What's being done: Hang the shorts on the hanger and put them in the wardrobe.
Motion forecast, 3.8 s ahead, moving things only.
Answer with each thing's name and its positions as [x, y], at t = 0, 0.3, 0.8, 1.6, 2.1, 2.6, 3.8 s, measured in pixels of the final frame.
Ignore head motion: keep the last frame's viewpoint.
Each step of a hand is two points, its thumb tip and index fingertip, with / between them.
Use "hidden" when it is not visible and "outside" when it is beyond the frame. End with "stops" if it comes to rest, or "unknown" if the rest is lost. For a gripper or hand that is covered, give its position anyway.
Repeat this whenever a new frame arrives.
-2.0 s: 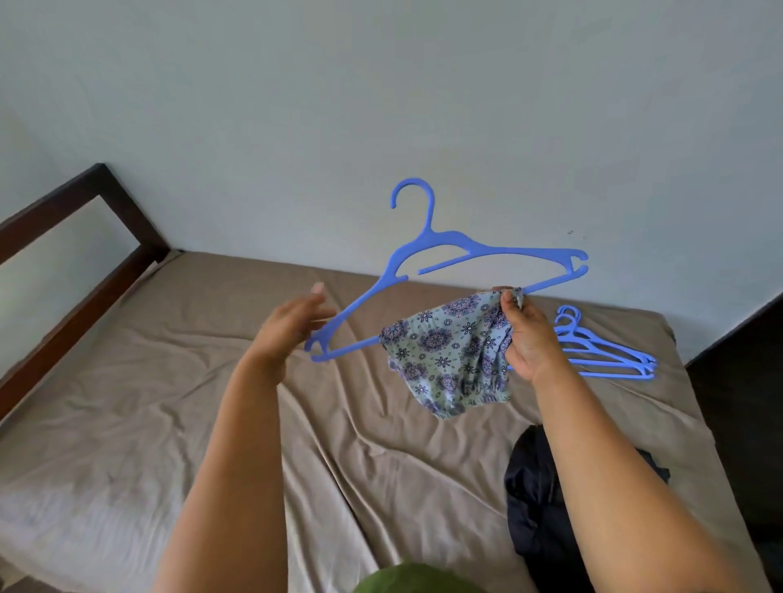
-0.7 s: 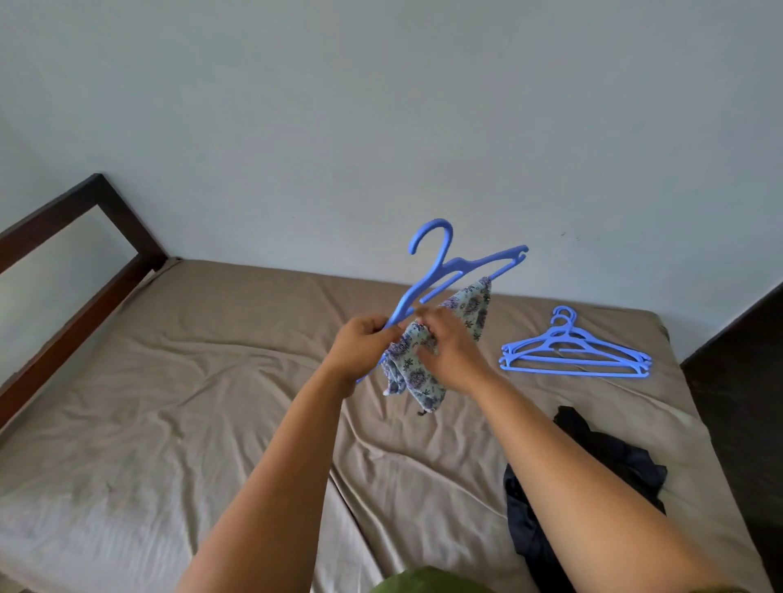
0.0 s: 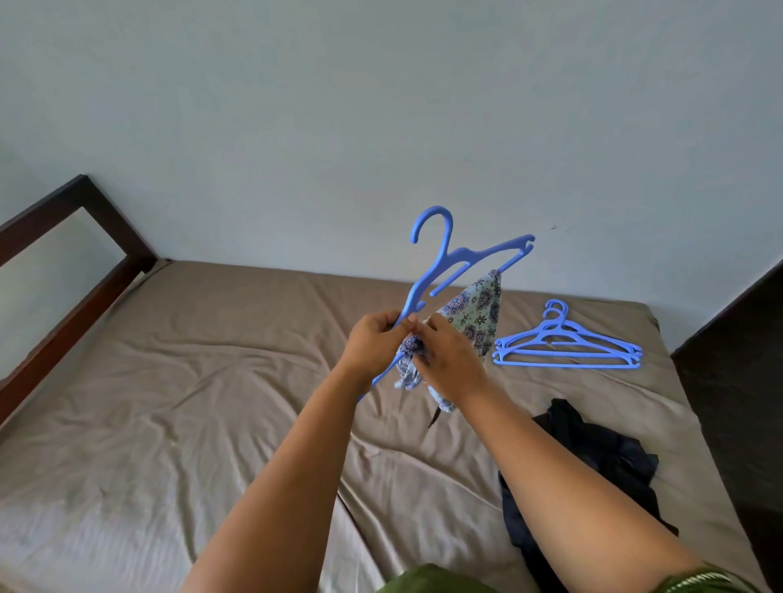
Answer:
blue plastic hanger: [447, 267] [446, 269] [463, 278] [470, 305] [454, 392] outside hidden
purple floral shorts: [459, 324] [444, 350] [439, 355] [458, 364] [442, 494] outside hidden
left hand: [413, 313]/[420, 323] [411, 313]/[417, 329] [422, 317]/[416, 342] [407, 369]/[401, 345] [400, 459]/[381, 439] outside unknown
right hand: [418, 353]/[404, 324] [416, 338]/[412, 322] [445, 321]/[461, 299] [522, 319]/[517, 320] [525, 438]/[568, 397] outside unknown

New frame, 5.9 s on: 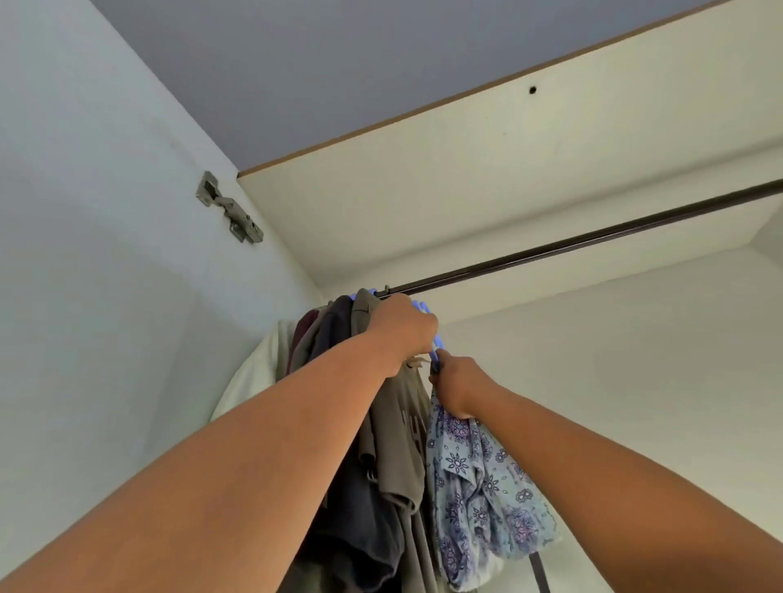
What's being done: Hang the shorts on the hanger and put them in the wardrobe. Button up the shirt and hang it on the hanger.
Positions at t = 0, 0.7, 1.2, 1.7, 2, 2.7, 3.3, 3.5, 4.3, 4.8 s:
blue plastic hanger: [431, 333] [412, 316] [437, 335] [437, 335] hidden hidden hidden hidden hidden hidden
purple floral shorts: [480, 489] [445, 465] [453, 446] [517, 474] hidden hidden hidden hidden hidden hidden
left hand: [420, 312]/[424, 323] [382, 293]/[384, 309] [433, 373]/[401, 331] outside/[344, 497] unknown
right hand: [440, 383]/[435, 375] [403, 360]/[403, 337] [429, 436]/[435, 386] outside/[414, 537] unknown

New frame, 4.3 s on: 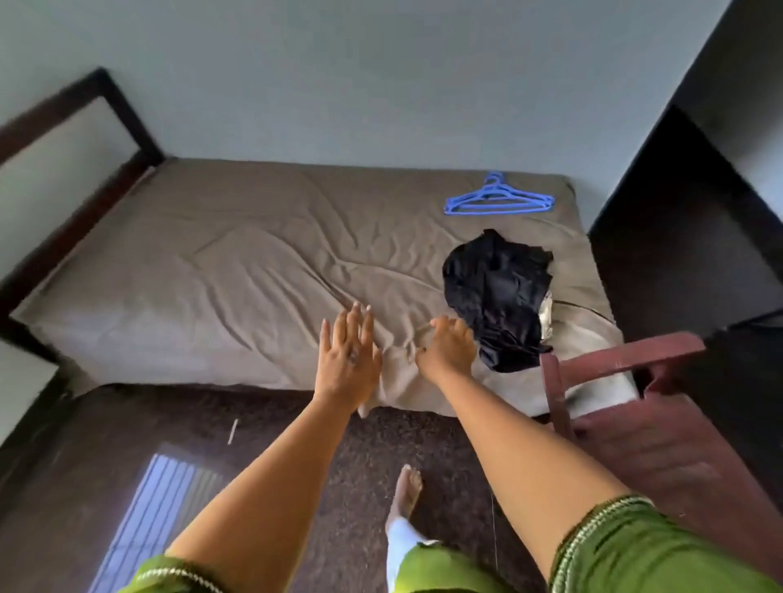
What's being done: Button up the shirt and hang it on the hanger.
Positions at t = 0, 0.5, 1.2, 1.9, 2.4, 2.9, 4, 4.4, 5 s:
black button-up shirt: [499, 293] [499, 293] [461, 226] [348, 100] [315, 127] [310, 112] [364, 265] [363, 271] [363, 275]
left hand: [378, 361]/[363, 318] [428, 307]/[429, 278] [404, 214]/[408, 210] outside outside outside/[277, 13] [335, 263]/[347, 253] [352, 230]/[351, 233] [345, 220]/[341, 218]
right hand: [419, 345]/[433, 324] [472, 347]/[472, 332] [403, 166]/[411, 170] outside outside [313, 31]/[297, 5] [375, 260]/[373, 254] [369, 231]/[373, 230] [384, 223]/[390, 224]

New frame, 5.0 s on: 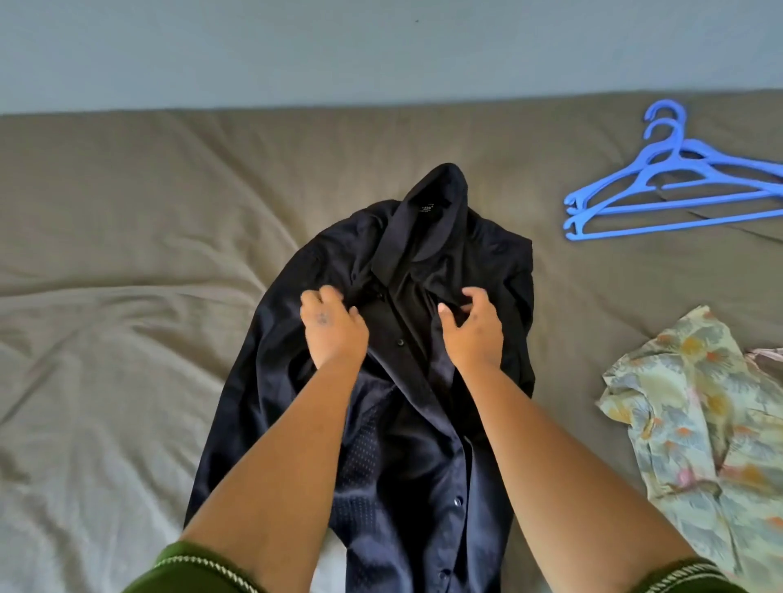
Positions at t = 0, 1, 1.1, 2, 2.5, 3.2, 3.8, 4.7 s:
black button-up shirt: [404, 397] [408, 400] [408, 404] [411, 402] [419, 402] [412, 408] stops
left hand: [350, 306]/[339, 300] [401, 303]/[402, 295] [405, 304]/[405, 296] [409, 294]/[411, 295] [411, 350]/[410, 342] [400, 348]/[404, 348] [400, 353]/[406, 352] [348, 553]/[370, 494]
right hand: [447, 304]/[459, 296] [415, 297]/[419, 296] [418, 300]/[422, 299] [415, 302]/[419, 300] [419, 346]/[433, 337] [416, 344]/[421, 343] [413, 354]/[417, 350] [485, 553]/[485, 493]

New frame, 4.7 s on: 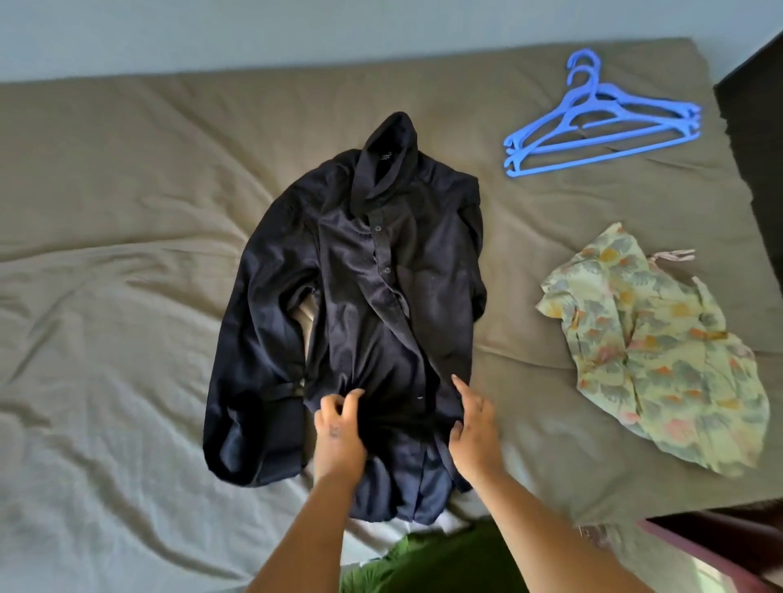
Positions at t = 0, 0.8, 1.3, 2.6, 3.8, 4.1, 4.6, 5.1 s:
black button-up shirt: [385, 324] [386, 346] [380, 344] [390, 359] stops
left hand: [345, 437]/[359, 394] [385, 454]/[369, 426] [374, 418]/[371, 407] [401, 437]/[407, 440] [401, 431]/[413, 440] [396, 432]/[410, 434] [397, 436]/[404, 442] [403, 419]/[415, 430]
right hand: [454, 423]/[450, 379] [473, 463]/[455, 441] [383, 413]/[397, 402] [418, 436]/[419, 427] [415, 438]/[414, 434] [410, 432]/[406, 430] [418, 443]/[419, 444] [414, 438]/[414, 437]

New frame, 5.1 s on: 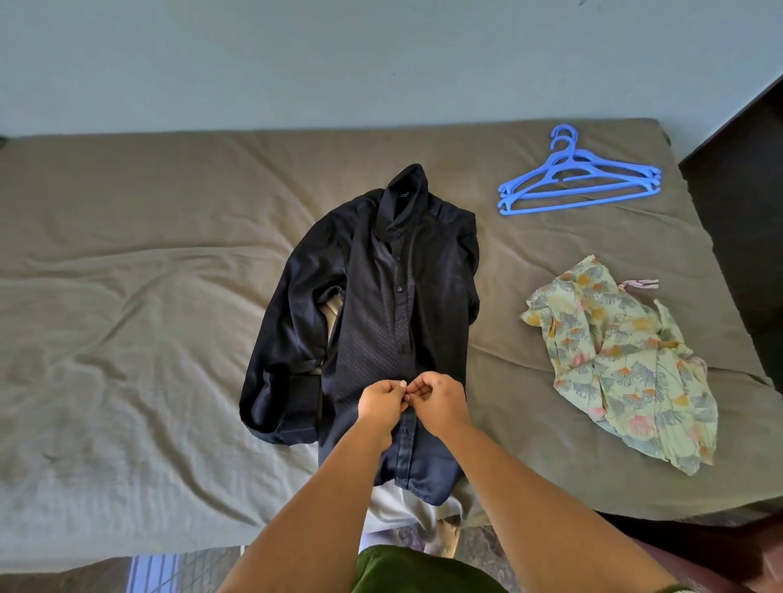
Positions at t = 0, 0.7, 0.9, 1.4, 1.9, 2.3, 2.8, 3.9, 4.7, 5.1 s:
black button-up shirt: [394, 333] [396, 330] [398, 328] [397, 331] [397, 331] [394, 331] [395, 331] [392, 339] [388, 348] [389, 348]
left hand: [402, 385]/[410, 393] [407, 384]/[415, 388] [405, 385]/[413, 389] [404, 385]/[406, 390] [400, 387]/[406, 392] [381, 409]/[387, 413] [348, 458]/[354, 454] [389, 451]/[385, 449] [384, 450]/[386, 450] [399, 445]/[402, 444]
right hand: [409, 398]/[409, 396] [415, 387]/[419, 378] [417, 389]/[413, 384] [413, 386]/[413, 391] [414, 382]/[410, 386] [411, 404]/[424, 397] [438, 458]/[437, 453] [418, 448]/[416, 445] [416, 449]/[422, 449] [410, 439]/[414, 434]

